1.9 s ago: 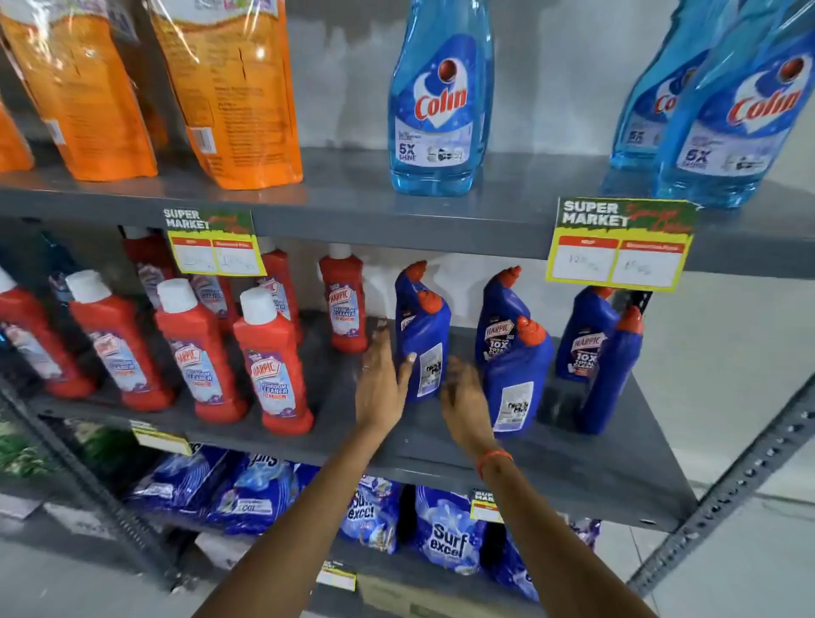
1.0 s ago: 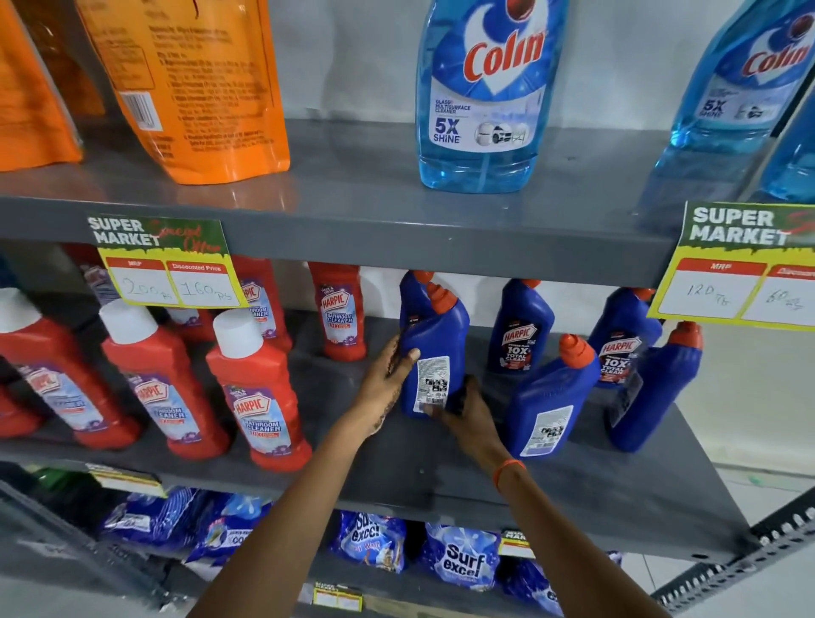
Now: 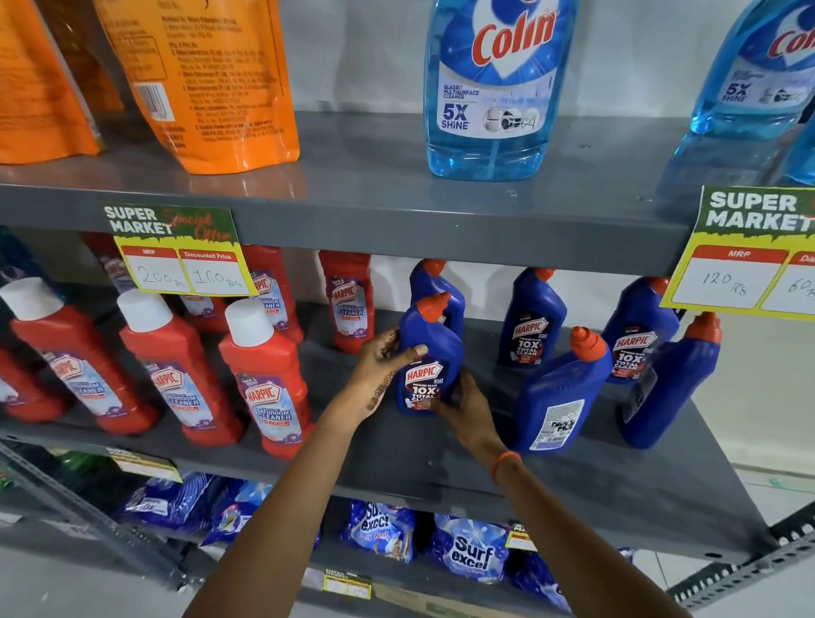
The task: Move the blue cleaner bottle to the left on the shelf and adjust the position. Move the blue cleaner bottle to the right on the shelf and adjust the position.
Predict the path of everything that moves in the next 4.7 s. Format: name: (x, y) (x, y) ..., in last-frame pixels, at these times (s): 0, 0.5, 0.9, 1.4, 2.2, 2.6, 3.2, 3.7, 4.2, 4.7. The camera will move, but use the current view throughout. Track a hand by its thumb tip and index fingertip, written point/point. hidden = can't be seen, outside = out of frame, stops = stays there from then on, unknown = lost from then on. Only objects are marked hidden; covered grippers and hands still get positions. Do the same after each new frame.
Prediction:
blue Harpic bottle with orange cap: (560, 395) (560, 395) (560, 395) (559, 395) (561, 376) (557, 383) (552, 385) stops
blue Harpic bottle with orange cap: (670, 382) (670, 382) (670, 382) (670, 382) (670, 382) (670, 382) (670, 382) (673, 375) (679, 397) (675, 388)
left hand: (425, 352)/(423, 330) (422, 356)/(412, 330) (460, 341)/(407, 299) (562, 405)/(540, 354) (605, 357)/(564, 339) (571, 372)/(558, 343) (577, 389)/(540, 327) (676, 384)/(664, 325) (707, 400)/(698, 362) (718, 349)/(673, 342)
right hand: (426, 405)/(445, 375) (421, 404)/(444, 373) (493, 383)/(505, 357) (539, 442)/(564, 411) (537, 444)/(575, 400) (550, 440)/(567, 399) (539, 432)/(565, 398) (630, 410)/(673, 395) (662, 431)/(701, 405) (647, 440)/(712, 403)

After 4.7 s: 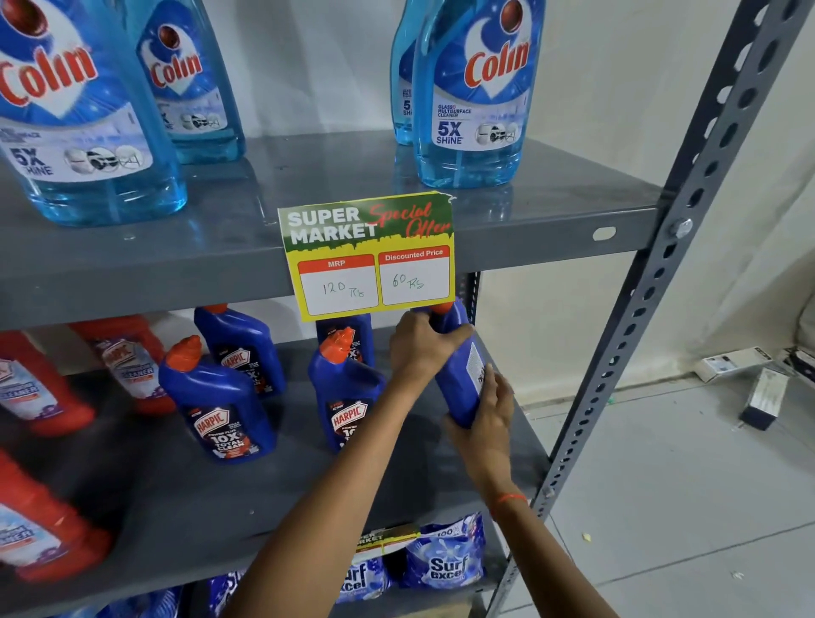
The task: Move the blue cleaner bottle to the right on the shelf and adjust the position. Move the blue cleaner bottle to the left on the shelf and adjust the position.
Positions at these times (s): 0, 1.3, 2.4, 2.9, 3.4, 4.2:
blue Harpic bottle with orange cap: (346, 394) (346, 394) (346, 394) (346, 394) (356, 422) (358, 450)
blue Harpic bottle with orange cap: (458, 363) (462, 360) (489, 414) (488, 422) stops
left hand: (469, 324)/(442, 325) (457, 399)/(448, 382) (491, 468)/(462, 447) (339, 442)/(312, 432) (350, 461)/(338, 441) (352, 493)/(338, 470)
right hand: (445, 416)/(487, 368) (482, 406)/(475, 382) (504, 467)/(509, 445) (387, 434)/(398, 419) (393, 426)/(377, 424) (397, 458)/(378, 456)

